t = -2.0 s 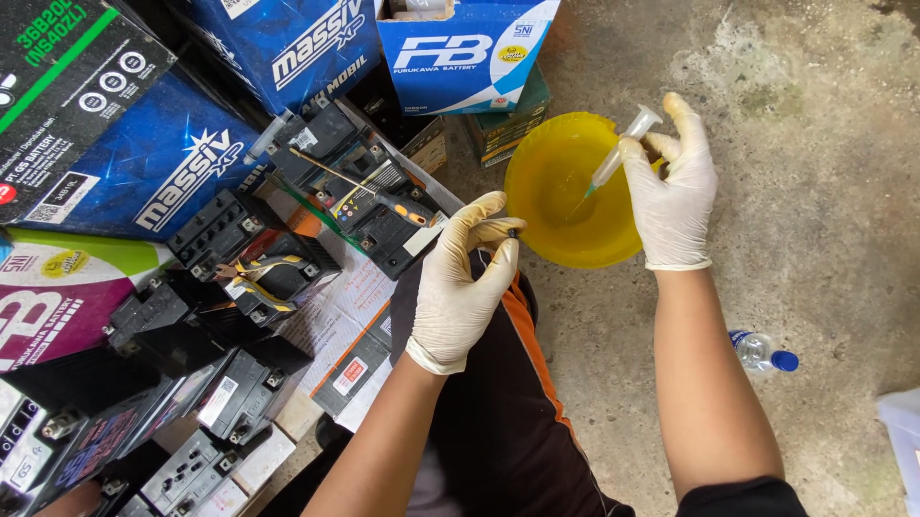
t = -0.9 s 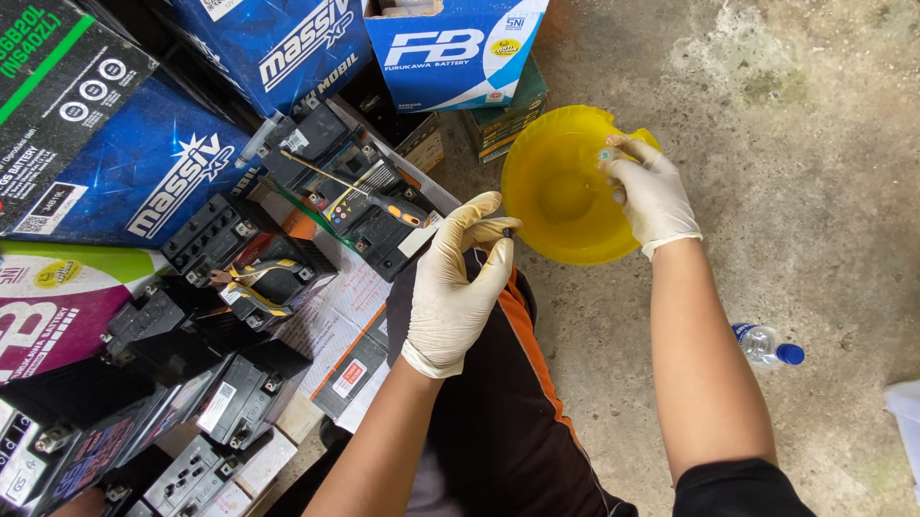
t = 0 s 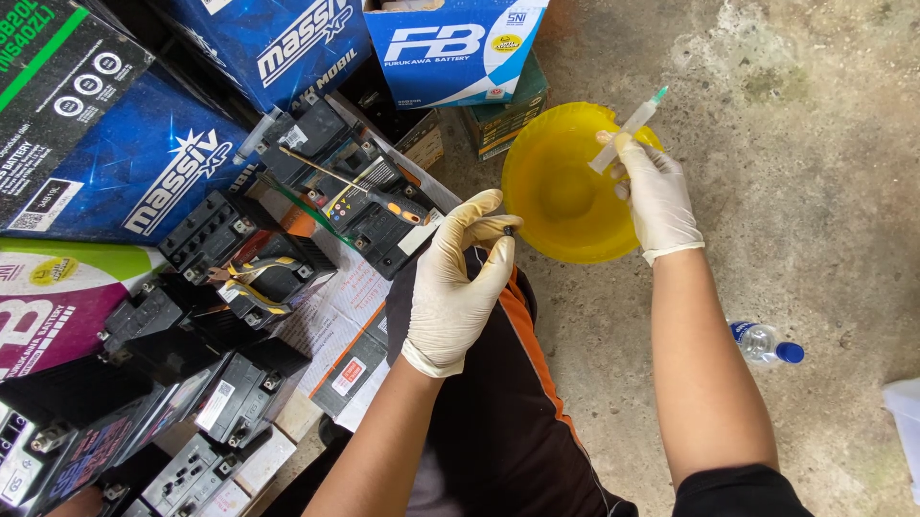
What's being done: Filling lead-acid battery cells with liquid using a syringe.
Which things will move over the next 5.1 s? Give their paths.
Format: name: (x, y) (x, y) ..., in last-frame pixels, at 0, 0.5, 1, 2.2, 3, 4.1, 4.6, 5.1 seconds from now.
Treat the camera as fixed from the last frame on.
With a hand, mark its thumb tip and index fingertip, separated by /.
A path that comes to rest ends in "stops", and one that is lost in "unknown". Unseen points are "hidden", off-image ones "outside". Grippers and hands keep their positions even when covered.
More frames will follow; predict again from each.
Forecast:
clear syringe barrel with green needle hub: (627, 132) (626, 143) (648, 131) (589, 169) (578, 182) (563, 182) (559, 189) (552, 178)
right hand: (620, 137)/(613, 144) (636, 129)/(614, 136) (659, 115)/(630, 120) (583, 174)/(587, 172) (575, 202)/(575, 209) (573, 180)/(571, 189) (562, 189)/(561, 195) (555, 183)/(557, 179)

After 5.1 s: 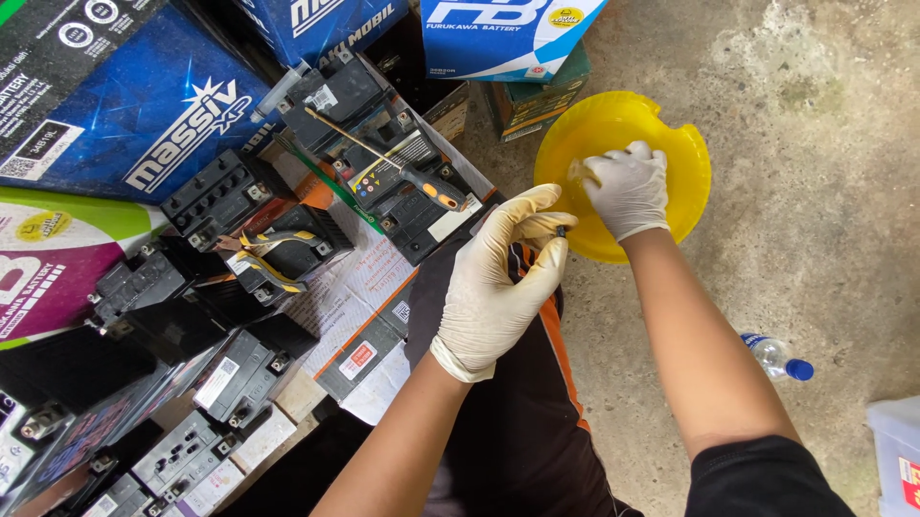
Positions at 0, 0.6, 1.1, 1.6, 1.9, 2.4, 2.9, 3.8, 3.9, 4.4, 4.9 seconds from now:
clear syringe barrel with green needle hub: (584, 171) (690, 126) (700, 115) (730, 105) (698, 129) (654, 175) (669, 172) (713, 170) (695, 163) (598, 138) (596, 136)
small black rubber plunger seal: (561, 230) (564, 238) (561, 241) (557, 241) (557, 242) (551, 243) (547, 239) (582, 203) (585, 200) hidden hidden
left hand: (566, 241)/(553, 189) (558, 254)/(556, 200) (555, 258)/(550, 199) (551, 260)/(547, 201) (551, 259)/(546, 200) (554, 254)/(543, 200) (553, 250)/(541, 197) (596, 185)/(590, 129) (609, 195)/(602, 139) (606, 178)/(604, 154) (601, 176)/(597, 149)
right hand: (587, 177)/(589, 173) (700, 127)/(699, 101) (704, 118)/(703, 85) (723, 110)/(726, 78) (714, 117)/(759, 70) (642, 149)/(647, 170) (655, 149)/(659, 166) (725, 166)/(747, 160) (695, 162)/(724, 162) (617, 147)/(615, 135) (576, 189)/(585, 194)

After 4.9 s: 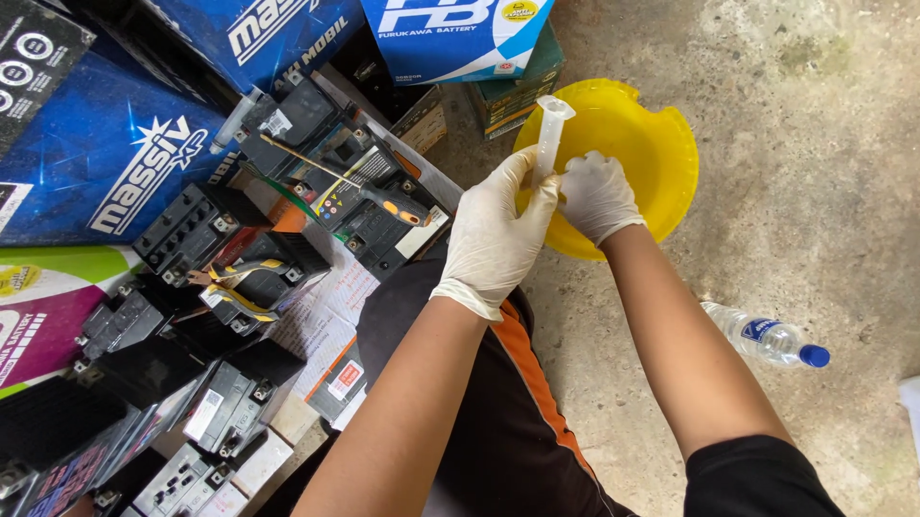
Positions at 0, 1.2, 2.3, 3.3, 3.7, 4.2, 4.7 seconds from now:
clear syringe barrel with green needle hub: (548, 141) (558, 149) (551, 169) (450, 151) (206, 351) (245, 434) (214, 451)
small black rubber plunger seal: hidden hidden (596, 193) (492, 198) (260, 370) (279, 438) (257, 448)
left hand: (556, 182)/(551, 153) (557, 197)/(554, 171) (546, 211)/(561, 195) (484, 209)/(481, 158) (255, 381)/(249, 347) (274, 452)/(273, 423) (250, 462)/(247, 432)
right hand: (555, 186)/(566, 190) (548, 172)/(560, 164) (593, 208)/(600, 178) (506, 200)/(499, 179) (313, 362)/(304, 333) (327, 313)/(318, 324) (296, 374)/(308, 363)

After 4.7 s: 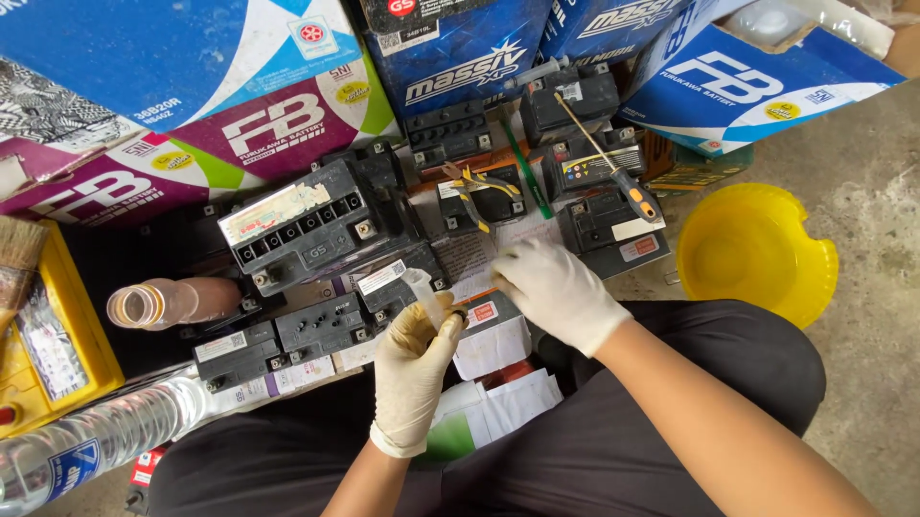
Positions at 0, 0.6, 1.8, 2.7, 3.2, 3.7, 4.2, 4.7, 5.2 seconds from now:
clear syringe barrel with green needle hub: (427, 299) (567, 263) (692, 233) (695, 242) (694, 239) (692, 238) (702, 229) (794, 217) (795, 214)
small black rubber plunger seal: (461, 314) (600, 289) (712, 259) (713, 266) (712, 266) (710, 264) (724, 256) (812, 248) (814, 245)
translucent syringe plunger: (496, 276) (791, 218) (741, 262) (733, 251) (738, 246) (719, 258) (828, 214) outside outside
left hand: (456, 322)/(454, 299) (596, 297)/(591, 272) (719, 265)/(703, 240) (717, 272)/(704, 248) (721, 273)/(704, 249) (716, 271)/(704, 247) (731, 263)/(713, 237) (811, 254)/(808, 225) (817, 252)/(809, 221)
right hand: (493, 278)/(497, 276) (811, 227)/(813, 234) (742, 264)/(751, 253) (746, 249)/(749, 240) (755, 246)/(755, 236) (727, 255)/(726, 242) (849, 229)/(864, 201) outside outside

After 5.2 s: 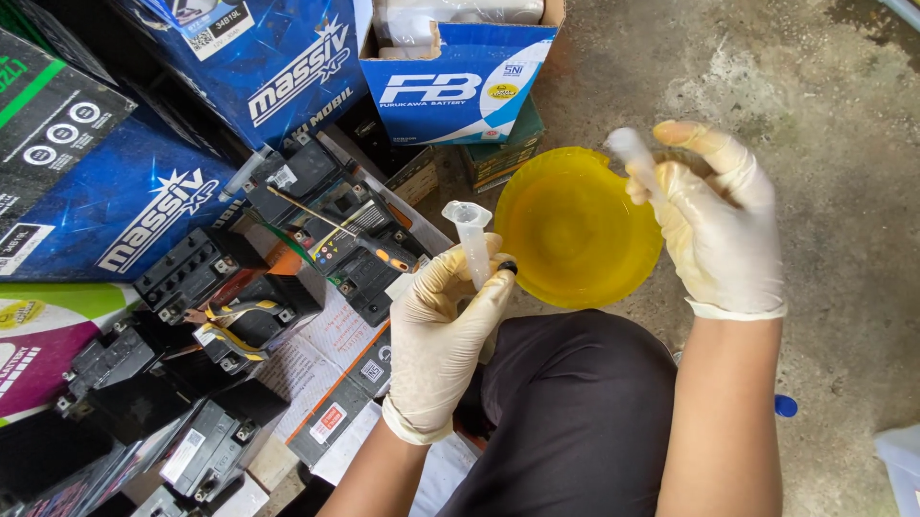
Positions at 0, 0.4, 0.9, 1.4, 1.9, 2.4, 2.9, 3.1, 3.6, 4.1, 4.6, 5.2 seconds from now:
clear syringe barrel with green needle hub: (474, 244) (465, 249) (449, 258) (427, 258) (416, 263) (426, 307) (262, 391) (177, 481) outside outside outside outside
small black rubber plunger seal: (507, 267) (499, 270) (487, 280) (476, 285) (471, 293) (471, 326) (335, 421) (258, 500) outside outside outside outside
translucent syringe plunger: (637, 158) (610, 149) (577, 233) (574, 216) (567, 225) (570, 197) (538, 253) (459, 363) outside outside outside outside
left hand: (506, 277)/(498, 240) (498, 285)/(486, 244) (493, 289)/(471, 255) (475, 295)/(460, 259) (469, 305)/(457, 264) (471, 338)/(460, 308) (321, 443)/(320, 377) outside/(233, 458) outside outside outside outside
right hand: (667, 169)/(666, 141) (630, 167)/(643, 131) (579, 220)/(579, 219) (577, 211)/(576, 207) (569, 218)/(570, 217) (593, 193)/(578, 180) (589, 255)/(581, 242) (518, 361)/(502, 341) outside outside outside outside

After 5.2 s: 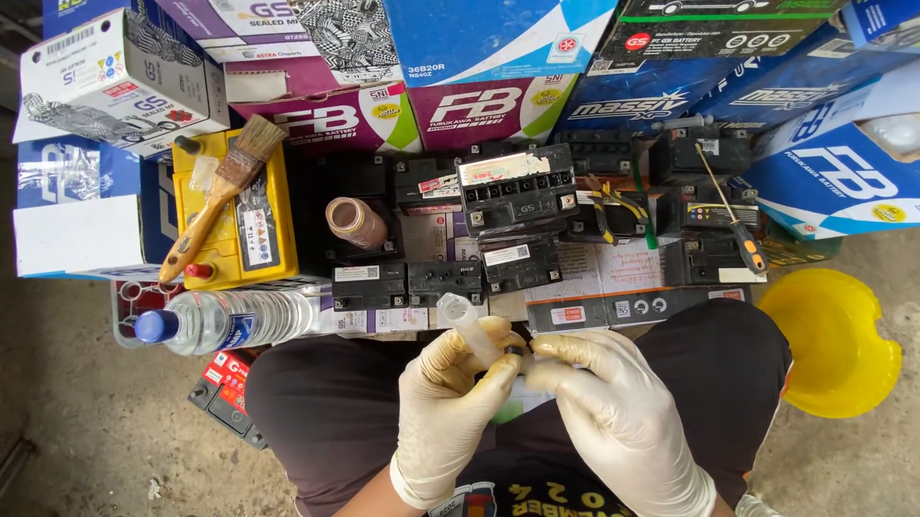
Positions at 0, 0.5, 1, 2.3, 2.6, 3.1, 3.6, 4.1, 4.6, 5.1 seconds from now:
clear syringe barrel with green needle hub: (470, 330) (466, 321) (460, 313) (463, 309) (458, 295) (490, 307) (498, 314) (493, 316) (502, 309) (514, 303)
small black rubber plunger seal: (515, 352) (514, 347) (509, 342) (502, 332) (497, 323) (525, 335) (532, 338) (535, 338) (539, 331) (550, 332)
translucent syringe plunger: (532, 368) (533, 361) (529, 361) (525, 360) (534, 358) (552, 353) (558, 344) (561, 350) (562, 355) (576, 350)
left hand: (516, 362)/(505, 326) (516, 359)/(505, 322) (509, 353)/(500, 317) (502, 342)/(490, 309) (496, 333)/(492, 300) (525, 347)/(515, 312) (537, 350)/(527, 321) (539, 351)/(528, 316) (539, 343)/(535, 304) (548, 350)/(541, 302)
right hand: (559, 367)/(527, 374) (558, 370)/(541, 365) (553, 380)/(541, 362) (540, 384)/(524, 346) (538, 380)/(535, 323) (561, 376)/(562, 325) (570, 373)/(566, 338) (567, 377)/(572, 348) (581, 373)/(570, 342) (593, 367)/(581, 343)

